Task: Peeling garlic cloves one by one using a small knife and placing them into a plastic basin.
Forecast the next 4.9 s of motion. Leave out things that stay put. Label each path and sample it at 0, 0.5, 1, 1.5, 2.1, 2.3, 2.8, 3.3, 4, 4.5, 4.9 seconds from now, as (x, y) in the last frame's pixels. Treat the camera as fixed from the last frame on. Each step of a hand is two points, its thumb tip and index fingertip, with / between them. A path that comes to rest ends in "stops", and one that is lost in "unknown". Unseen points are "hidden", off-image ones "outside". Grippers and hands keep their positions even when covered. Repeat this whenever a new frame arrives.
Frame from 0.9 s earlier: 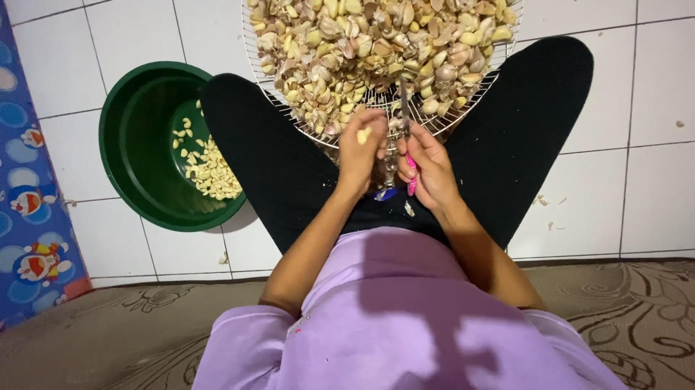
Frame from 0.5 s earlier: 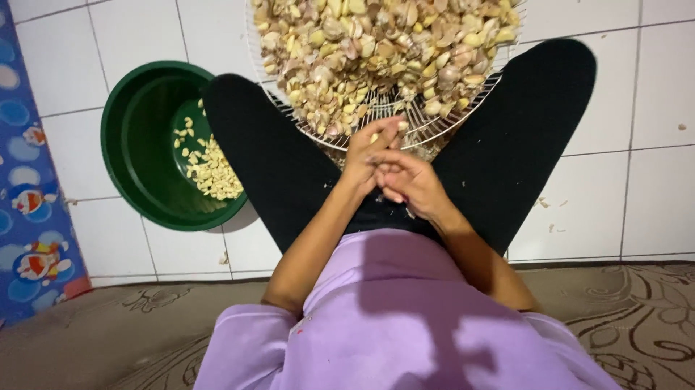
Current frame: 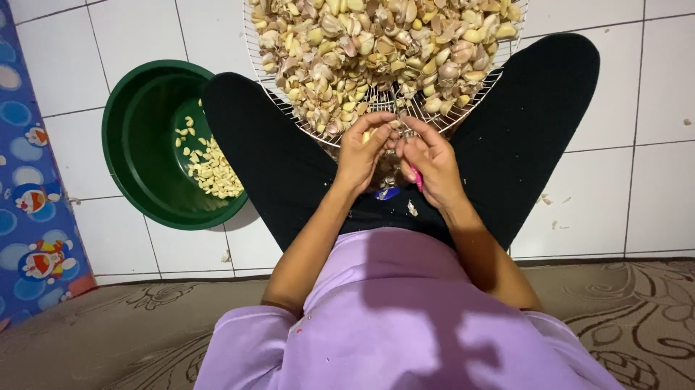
small knife with pink handle: (410, 157) (420, 135) (406, 151) (381, 162) (386, 181) (389, 173) (397, 152) (406, 128) (392, 137) (403, 150) (406, 156)
peeled pale garlic clove: (366, 136) (361, 134) (362, 139) (340, 138) hidden hidden hidden hidden hidden (377, 139) (367, 139)
small garlic clove: (394, 125) (383, 115) (391, 125) (343, 112) hidden hidden hidden hidden hidden hidden (373, 134)
left hand: (388, 126)/(389, 113) (382, 122)/(385, 108) (389, 129)/(390, 117) (336, 108)/(348, 100) (360, 102)/(363, 102) (358, 102)/(361, 102) (391, 111)/(391, 105) (391, 121)/(397, 121) (390, 127)/(390, 128) (399, 128)/(401, 119) (392, 129)/(387, 118)
right hand: (407, 146)/(405, 118) (427, 134)/(422, 115) (400, 148)/(401, 119) (391, 166)/(378, 145) (371, 188)/(373, 167) (391, 159)/(389, 128) (410, 142)/(414, 111) (402, 145)/(410, 122) (389, 154)/(398, 125) (407, 142)/(404, 122) (405, 144)/(407, 117)

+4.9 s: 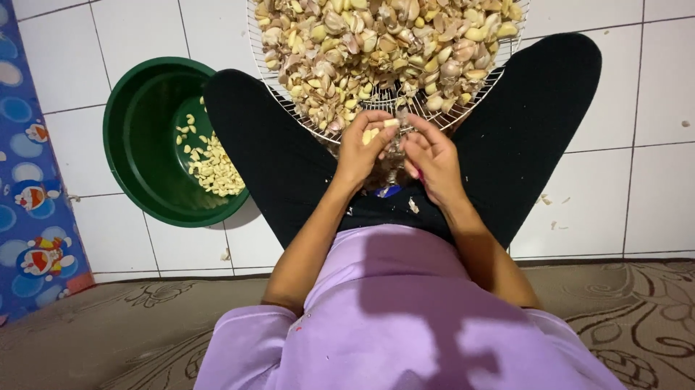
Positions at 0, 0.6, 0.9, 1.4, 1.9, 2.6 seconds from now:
small knife with pink handle: (407, 154) (406, 145) (428, 133) (398, 133) (429, 149) (407, 153)
peeled pale garlic clove: (368, 136) (365, 133) (364, 135) (362, 135) (360, 137) (338, 139)
small garlic clove: (375, 132) (373, 132) (372, 132) (370, 132) (356, 130) (336, 127)
plump garlic clove: (391, 122) (390, 124) (390, 123) (388, 127) (386, 123) (337, 111)
left hand: (393, 127)/(388, 116) (386, 125)/(390, 113) (389, 129)/(388, 112) (396, 135)/(384, 114) (381, 125)/(385, 114) (332, 114)/(339, 99)
right hand: (406, 142)/(408, 115) (408, 143)/(404, 122) (433, 126)/(425, 107) (399, 145)/(403, 120) (434, 127)/(434, 109) (406, 145)/(396, 120)

